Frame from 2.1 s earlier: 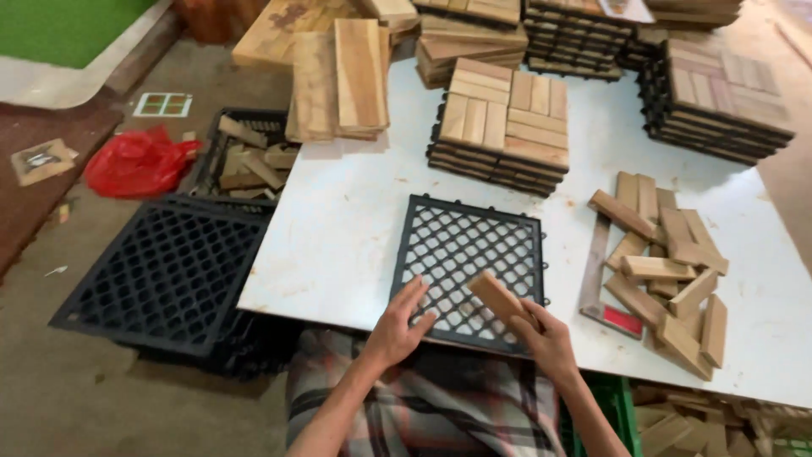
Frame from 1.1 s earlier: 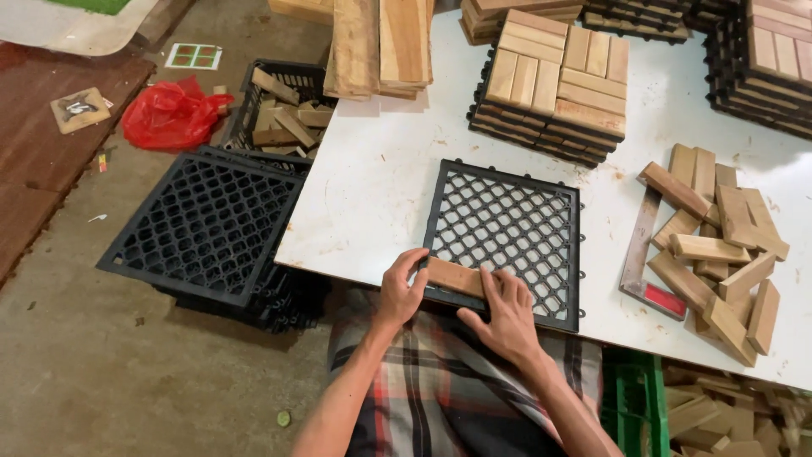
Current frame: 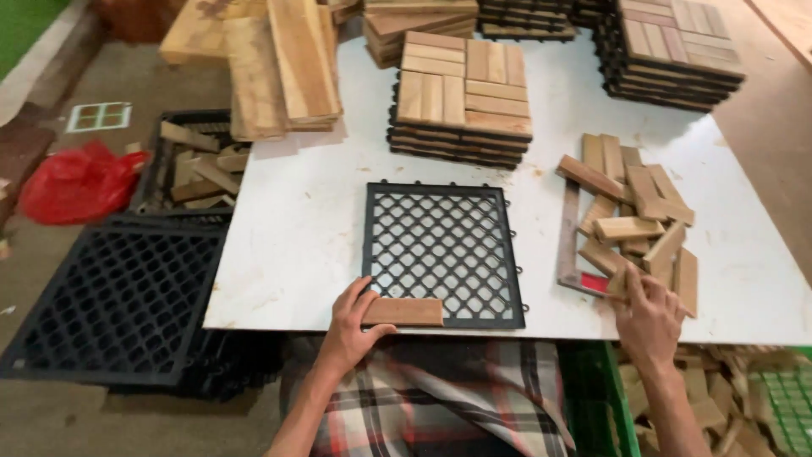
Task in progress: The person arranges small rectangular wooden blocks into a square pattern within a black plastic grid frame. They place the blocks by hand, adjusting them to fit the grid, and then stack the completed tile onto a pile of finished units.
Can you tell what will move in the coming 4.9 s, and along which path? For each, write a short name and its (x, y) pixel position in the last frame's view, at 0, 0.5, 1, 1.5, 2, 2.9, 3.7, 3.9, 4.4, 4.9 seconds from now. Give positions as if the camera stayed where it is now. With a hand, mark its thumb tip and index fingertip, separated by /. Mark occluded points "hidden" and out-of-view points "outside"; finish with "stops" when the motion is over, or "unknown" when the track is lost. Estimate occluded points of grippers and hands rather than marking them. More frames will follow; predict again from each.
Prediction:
yellowish wooden slat: (631, 287) (443, 332) (412, 283) (399, 289) (402, 281) stops
tan wooden slat: (606, 260) (606, 260) (606, 260) (606, 260) (606, 260) (597, 270) (473, 314) (476, 311) stops
left hand: (395, 327)/(380, 296) (409, 321)/(395, 288) (371, 277)/(373, 268) (362, 286)/(365, 288) (406, 327)/(388, 276) (403, 327)/(386, 290) (411, 327)/(398, 282) (444, 336)/(435, 272) (448, 330)/(431, 282) (447, 329)/(433, 279)
right hand: (619, 300)/(628, 268) (434, 298)/(419, 316) (446, 289)/(448, 276) (429, 302)/(439, 271) (423, 292)/(434, 268) (595, 284)/(618, 286) (465, 343)/(475, 299) (447, 327)/(456, 294) (447, 330)/(459, 296) (630, 295)/(655, 294)

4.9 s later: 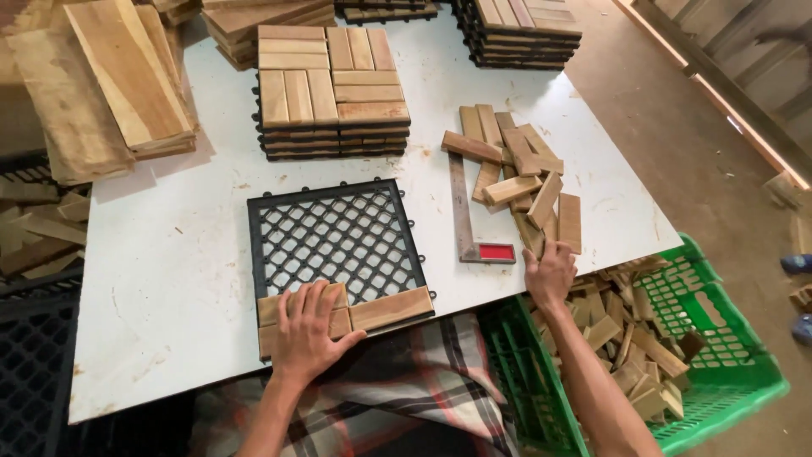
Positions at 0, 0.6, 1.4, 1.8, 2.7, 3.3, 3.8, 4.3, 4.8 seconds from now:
dark-streaked wooden slat: (529, 235) (416, 309) (383, 331) (375, 355) (383, 275) (382, 283) stops
left hand: (364, 334)/(337, 288) (398, 320)/(362, 284) (356, 337)/(354, 329) (333, 343)/(342, 369) (342, 285)/(345, 273) (359, 325)/(333, 289) (356, 342)/(333, 294) stops
right hand: (525, 250)/(545, 243) (444, 318)/(433, 310) (427, 336)/(441, 333) (424, 335)/(420, 326) (407, 276)/(418, 251) (412, 285)/(416, 273) (357, 332)/(361, 292) (363, 336)/(374, 288) (498, 242)/(523, 216)

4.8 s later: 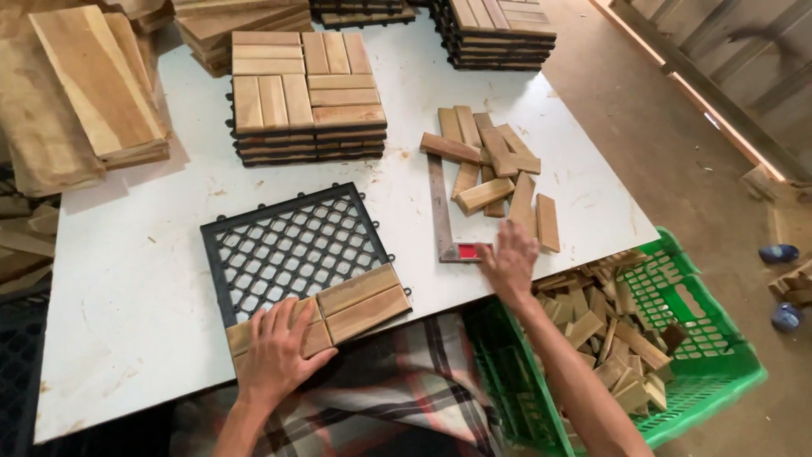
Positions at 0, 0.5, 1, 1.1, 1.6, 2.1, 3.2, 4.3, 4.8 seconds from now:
pale wooden slat: (521, 201) (504, 198) (490, 212) (463, 225) (336, 309) (322, 309) (266, 303) (256, 303) (254, 301)
light brown wooden slat: (547, 222) (547, 222) (547, 222) (547, 222) (547, 222) (547, 222) (547, 222) (547, 222) (496, 236)
left hand: (334, 352)/(310, 304) (332, 351)/(309, 305) (339, 348)/(313, 303) (340, 340)/(314, 307) (284, 323)/(301, 317) (276, 322)/(290, 319) (229, 338)/(233, 326) (241, 317)/(217, 293) (287, 323)/(259, 294)
right hand: (476, 244)/(501, 217) (500, 227)/(515, 204) (501, 240)/(505, 219) (463, 244)/(466, 229) (372, 317)/(370, 276) (360, 320)/(360, 281) (315, 283)/(305, 269) (308, 315)/(300, 279) (492, 248)/(519, 231)

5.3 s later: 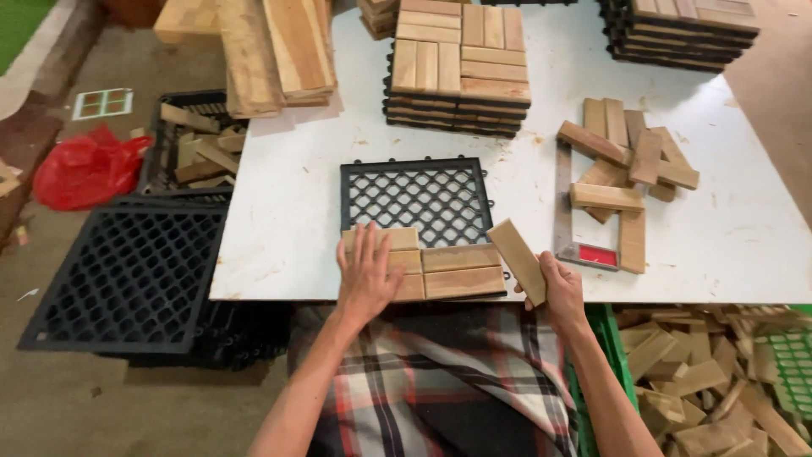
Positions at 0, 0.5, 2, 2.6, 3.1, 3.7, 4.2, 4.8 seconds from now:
light brown wooden slat: (518, 261) (460, 235) stops
beige wooden slat: (632, 240) (632, 240) (632, 240) (629, 250) (466, 255) (409, 243) (378, 224) (374, 223)
left hand: (405, 267)/(389, 238) (426, 239)/(422, 223) (396, 244)/(394, 234) (397, 246)/(395, 234) (415, 257)/(414, 250) (362, 236)/(373, 228) (344, 250)/(342, 230) (386, 237)/(384, 219)
right hand: (544, 251)/(526, 260) (487, 234)/(501, 216) (601, 247)/(643, 240) (614, 268)/(640, 261) (486, 268)/(489, 254) (439, 263)/(446, 241) (416, 231)/(406, 211) (411, 237)/(408, 208)

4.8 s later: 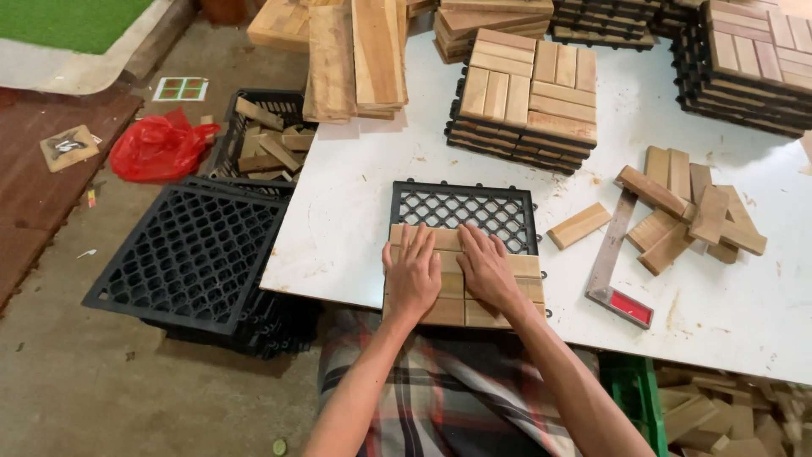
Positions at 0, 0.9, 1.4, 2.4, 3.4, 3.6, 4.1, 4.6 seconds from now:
pale-edged wooden slat: (579, 225) (584, 223) (568, 223) (499, 237) (505, 245) stops
left hand: (436, 253)/(435, 235) (448, 264)/(442, 247) (451, 265)/(444, 245) (457, 267)/(450, 245) (456, 266)/(447, 243) (448, 267)/(439, 243) (448, 271)/(441, 245) (404, 271)/(395, 242)
right hand: (457, 257)/(459, 228) (543, 233)/(558, 213) (564, 244)/(585, 228) (502, 245)/(496, 224) (468, 247)/(468, 233) (471, 249)/(473, 236) (511, 260)/(518, 235) (528, 290)/(536, 264)

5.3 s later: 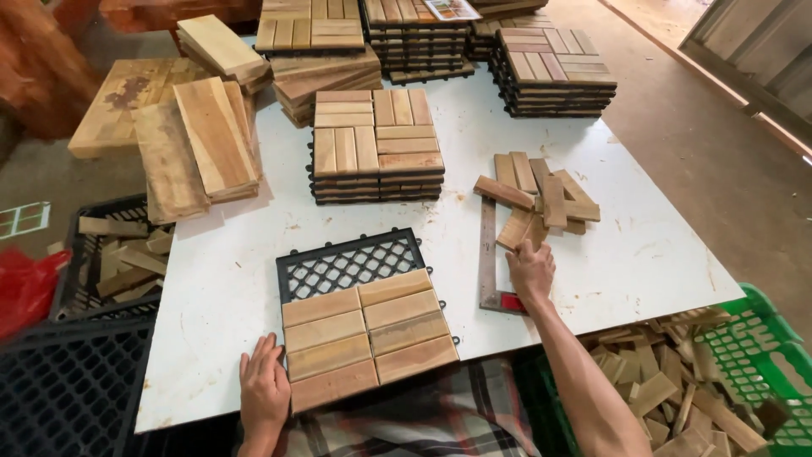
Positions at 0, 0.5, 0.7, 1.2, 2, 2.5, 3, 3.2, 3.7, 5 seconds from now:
brown wooden slat with a dark mark: (533, 237) (485, 285) (387, 336) (363, 339) (354, 359) (347, 366) outside outside outside hidden
left hand: (274, 363)/(283, 349) (312, 347)/(305, 331) (361, 325)/(364, 312) (340, 339)/(347, 333) (338, 355)/(338, 357) (313, 364)/(332, 340) (276, 425)/(291, 420) (257, 440)/(264, 435) outside (372, 354)/(364, 325)
right hand: (509, 251)/(519, 252) (497, 305)/(496, 290) (423, 356)/(424, 347) (408, 351)/(410, 312) (405, 369)/(403, 333) (401, 377)/(398, 338) (351, 449)/(345, 449) outside outside (487, 246)/(521, 234)

